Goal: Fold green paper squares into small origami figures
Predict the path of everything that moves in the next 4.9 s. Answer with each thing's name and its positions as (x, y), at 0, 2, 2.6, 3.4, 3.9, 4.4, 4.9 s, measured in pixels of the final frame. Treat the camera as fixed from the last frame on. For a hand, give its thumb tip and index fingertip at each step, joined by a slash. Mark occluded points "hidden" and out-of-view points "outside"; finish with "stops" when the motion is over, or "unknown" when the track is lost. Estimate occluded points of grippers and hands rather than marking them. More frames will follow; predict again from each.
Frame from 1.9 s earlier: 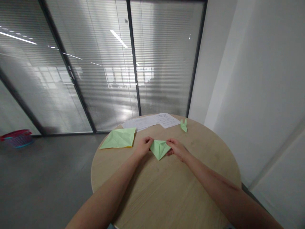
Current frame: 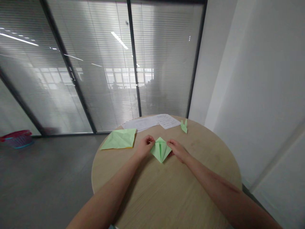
folded green origami paper: (161, 150) (162, 144) (163, 144) (163, 148) (160, 151) (160, 151) (164, 148)
left hand: (155, 142)/(154, 142) (157, 149)/(159, 137) (155, 150)/(158, 137) (159, 147)/(160, 139) (154, 146)/(159, 141) (156, 145)/(159, 143) (158, 143)/(162, 141)
right hand: (166, 143)/(166, 146) (166, 145)/(166, 136) (169, 145)/(168, 136) (168, 142)/(169, 142) (164, 146)/(166, 145) (163, 148)/(163, 145) (168, 143)/(167, 139)

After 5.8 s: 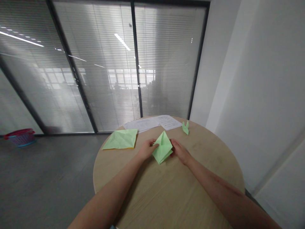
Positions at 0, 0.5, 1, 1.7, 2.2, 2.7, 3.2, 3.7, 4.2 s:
folded green origami paper: (163, 148) (163, 151) (165, 154) (163, 155) (163, 157) (162, 161) (162, 160) (164, 151) (163, 154)
left hand: (160, 144)/(161, 144) (160, 145)/(158, 150) (163, 148)/(160, 154) (161, 144)/(159, 151) (161, 146)/(160, 150) (159, 140)/(158, 143) (154, 135)/(155, 137) (163, 148)/(161, 152) (163, 150)/(160, 154)
right hand: (171, 141)/(166, 143) (167, 144)/(165, 142) (166, 148)/(164, 144) (164, 151)/(163, 146) (164, 152)/(163, 152) (163, 155)/(166, 156) (163, 154)/(165, 156) (166, 147)/(167, 149) (164, 150)/(167, 151)

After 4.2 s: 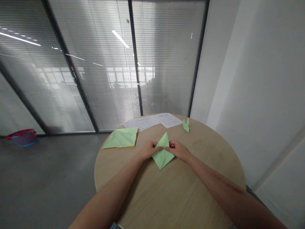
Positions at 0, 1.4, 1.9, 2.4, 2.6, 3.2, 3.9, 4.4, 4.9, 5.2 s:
folded green origami paper: (163, 152) (160, 141) (157, 138) (160, 140) (159, 140) (157, 139) (156, 138) (157, 139) stops
left hand: (163, 148)/(161, 152) (158, 138)/(158, 142) (155, 136)/(156, 138) (158, 138)/(158, 142) (157, 138)/(158, 140) (155, 136)/(156, 138) (154, 135)/(154, 137) (155, 136)/(156, 138) stops
right hand: (164, 149)/(167, 149) (163, 152)/(165, 154) (164, 154)/(165, 155) (162, 154)/(160, 153) (163, 153)/(163, 153) (164, 152)/(167, 153) (165, 145)/(166, 151) (165, 145)/(166, 153) stops

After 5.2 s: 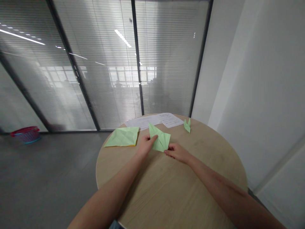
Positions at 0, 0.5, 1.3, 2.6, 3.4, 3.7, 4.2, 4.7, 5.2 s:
left hand: (158, 136)/(158, 138) (155, 135)/(156, 136) (160, 139)/(161, 140) (159, 139)/(160, 138) (161, 142)/(162, 141) (162, 142)/(162, 143) (162, 142)/(163, 143) (165, 144)/(165, 143) (161, 139)/(160, 139)
right hand: (164, 152)/(167, 154) (164, 153)/(168, 155) (164, 149)/(164, 146) (169, 149)/(162, 148) (169, 142)/(170, 140) (168, 144)/(169, 142) (166, 146)/(167, 145) (167, 145)/(167, 144) (165, 145)/(167, 149)

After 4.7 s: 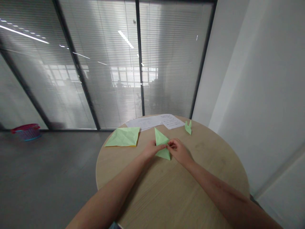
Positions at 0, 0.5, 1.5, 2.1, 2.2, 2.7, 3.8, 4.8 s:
folded green origami paper: (162, 144) (159, 141) (156, 139) (164, 149) (163, 148) (164, 146) (169, 145) (169, 147)
left hand: (166, 145)/(166, 145) (162, 140)/(161, 140) (159, 138)/(159, 137) (166, 148)/(166, 147) (166, 148)/(166, 147) (163, 143)/(163, 144) (163, 144)/(164, 142) (162, 150)/(168, 151)
right hand: (168, 146)/(168, 145) (166, 147)/(168, 151) (167, 152)/(167, 154) (167, 146)/(166, 148) (167, 146)/(167, 149) (168, 144)/(168, 148) (170, 143)/(168, 142) (169, 145)/(167, 144)

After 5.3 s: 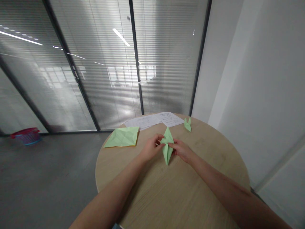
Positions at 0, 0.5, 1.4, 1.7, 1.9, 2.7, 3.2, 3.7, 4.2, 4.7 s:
folded green origami paper: (167, 146) (166, 145) (168, 142) (169, 141) (170, 140) (174, 136) (168, 143) (167, 146) (166, 144) (165, 143)
left hand: (164, 144)/(165, 139) (163, 142)/(162, 135) (163, 141)/(163, 142) (166, 144)/(164, 149) (167, 147)/(165, 151) (164, 155)/(165, 157) (163, 142)/(165, 135) (164, 143)/(164, 140) (163, 143)/(165, 143) (163, 143)/(161, 141)
right hand: (167, 144)/(165, 144) (167, 143)/(165, 145) (168, 142)/(167, 144) (169, 141)/(168, 142) (170, 140)/(169, 141) (174, 136)/(173, 137) (168, 143)/(166, 143) (167, 144)/(169, 133) (169, 144)/(167, 143) (169, 142)/(167, 142)

